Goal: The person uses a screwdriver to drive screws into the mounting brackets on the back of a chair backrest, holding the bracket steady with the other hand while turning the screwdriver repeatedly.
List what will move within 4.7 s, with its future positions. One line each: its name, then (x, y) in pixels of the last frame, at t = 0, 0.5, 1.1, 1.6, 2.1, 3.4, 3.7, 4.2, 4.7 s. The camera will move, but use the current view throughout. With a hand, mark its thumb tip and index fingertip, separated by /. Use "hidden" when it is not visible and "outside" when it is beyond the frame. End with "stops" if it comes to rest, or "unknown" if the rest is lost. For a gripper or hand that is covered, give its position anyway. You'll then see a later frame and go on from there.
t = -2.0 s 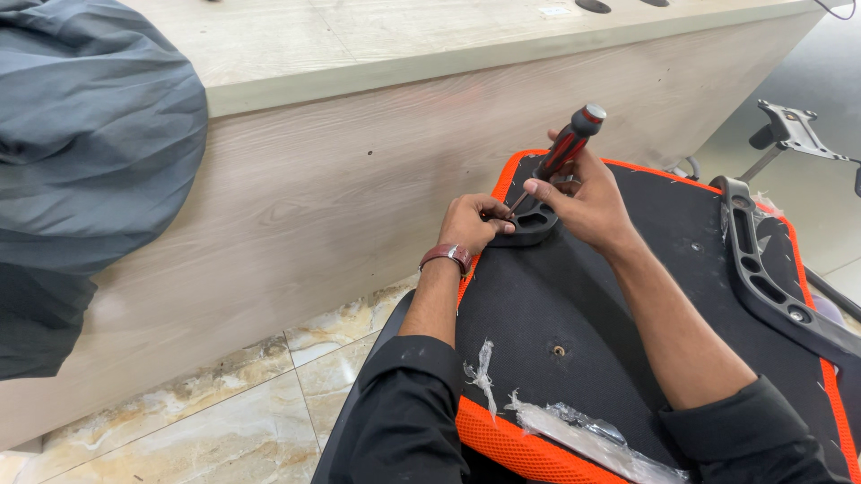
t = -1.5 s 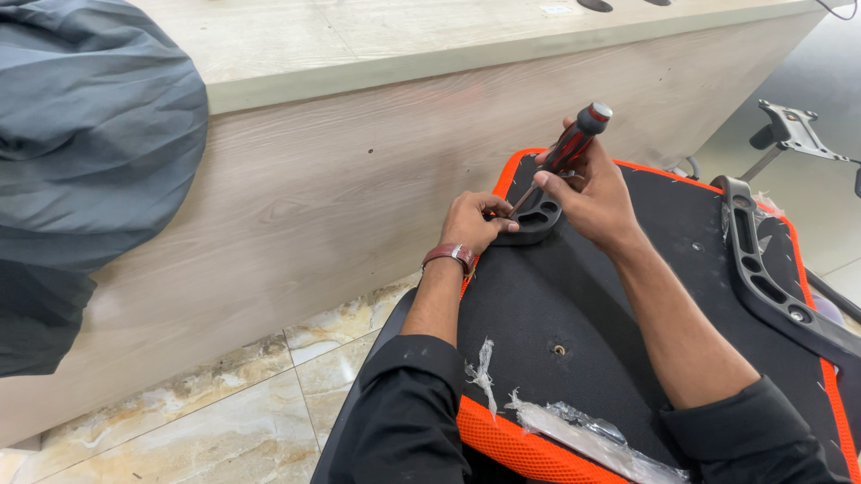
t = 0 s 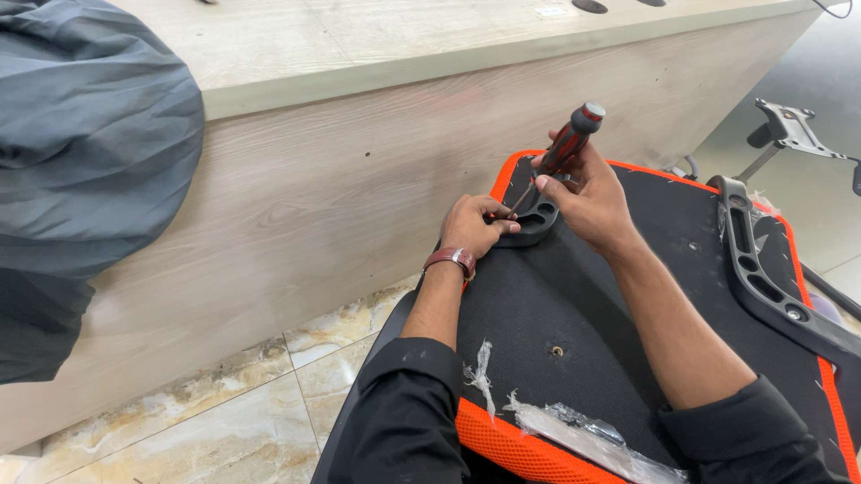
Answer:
red and black screwdriver: (560, 153) (568, 151) (573, 154) (572, 159) (574, 162) (581, 155) stops
left hand: (520, 229)/(514, 219) (521, 224)/(513, 218) (519, 224)/(510, 218) (517, 229)/(515, 216) (519, 217)/(519, 207) (515, 217)/(526, 203) (519, 225)/(530, 207) (524, 229)/(523, 215) (517, 229)/(522, 211)
right hand: (540, 180)/(554, 134) (544, 178)/(563, 128) (543, 177)/(565, 142) (544, 186)/(576, 128) (539, 188)/(576, 133) (553, 173)/(591, 123) (554, 171)/(595, 126) (555, 172)/(597, 125) (560, 171)/(599, 116)

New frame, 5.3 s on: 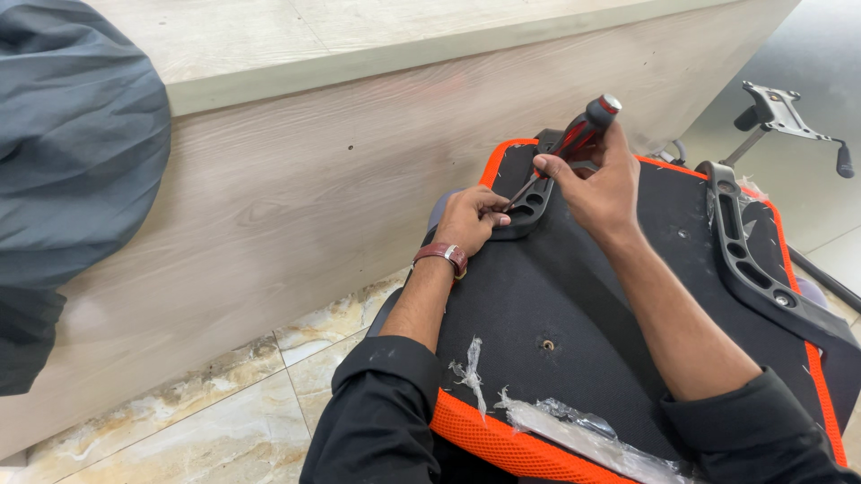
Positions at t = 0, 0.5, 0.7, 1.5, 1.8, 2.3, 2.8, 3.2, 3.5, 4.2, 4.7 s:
red and black screwdriver: (570, 140) (566, 138) (569, 139) (568, 148) (565, 143) (565, 149) (568, 150) (563, 144) (567, 147) (573, 158) (571, 153)
right hand: (539, 157)/(576, 128) (546, 164)/(569, 107) (547, 163)/(571, 114) (542, 173)/(568, 122) (545, 168)/(566, 104) (542, 169)/(569, 114) (541, 170)/(570, 117) (543, 167)/(566, 112) (550, 169)/(577, 114) (543, 172)/(565, 129) (546, 167)/(567, 128)

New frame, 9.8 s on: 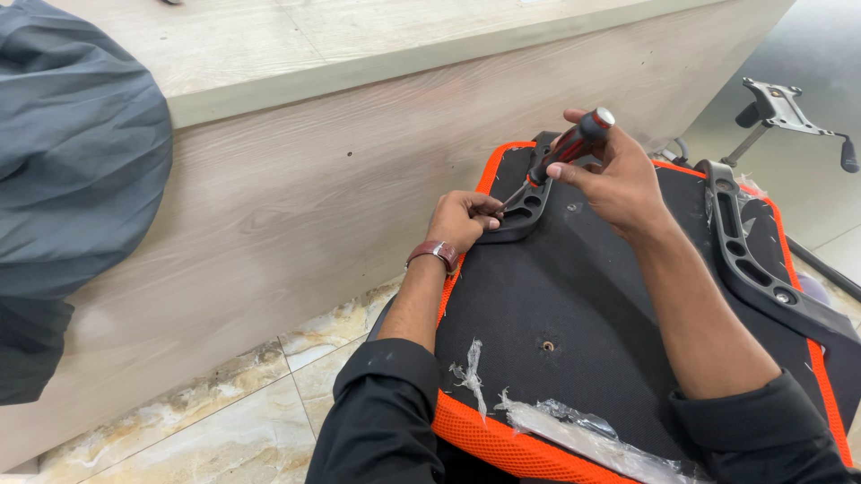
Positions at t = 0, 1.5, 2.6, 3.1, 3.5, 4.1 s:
right hand: (550, 171)/(567, 119) (547, 167)/(567, 119) (542, 172)/(555, 140) (545, 172)/(557, 144) stops

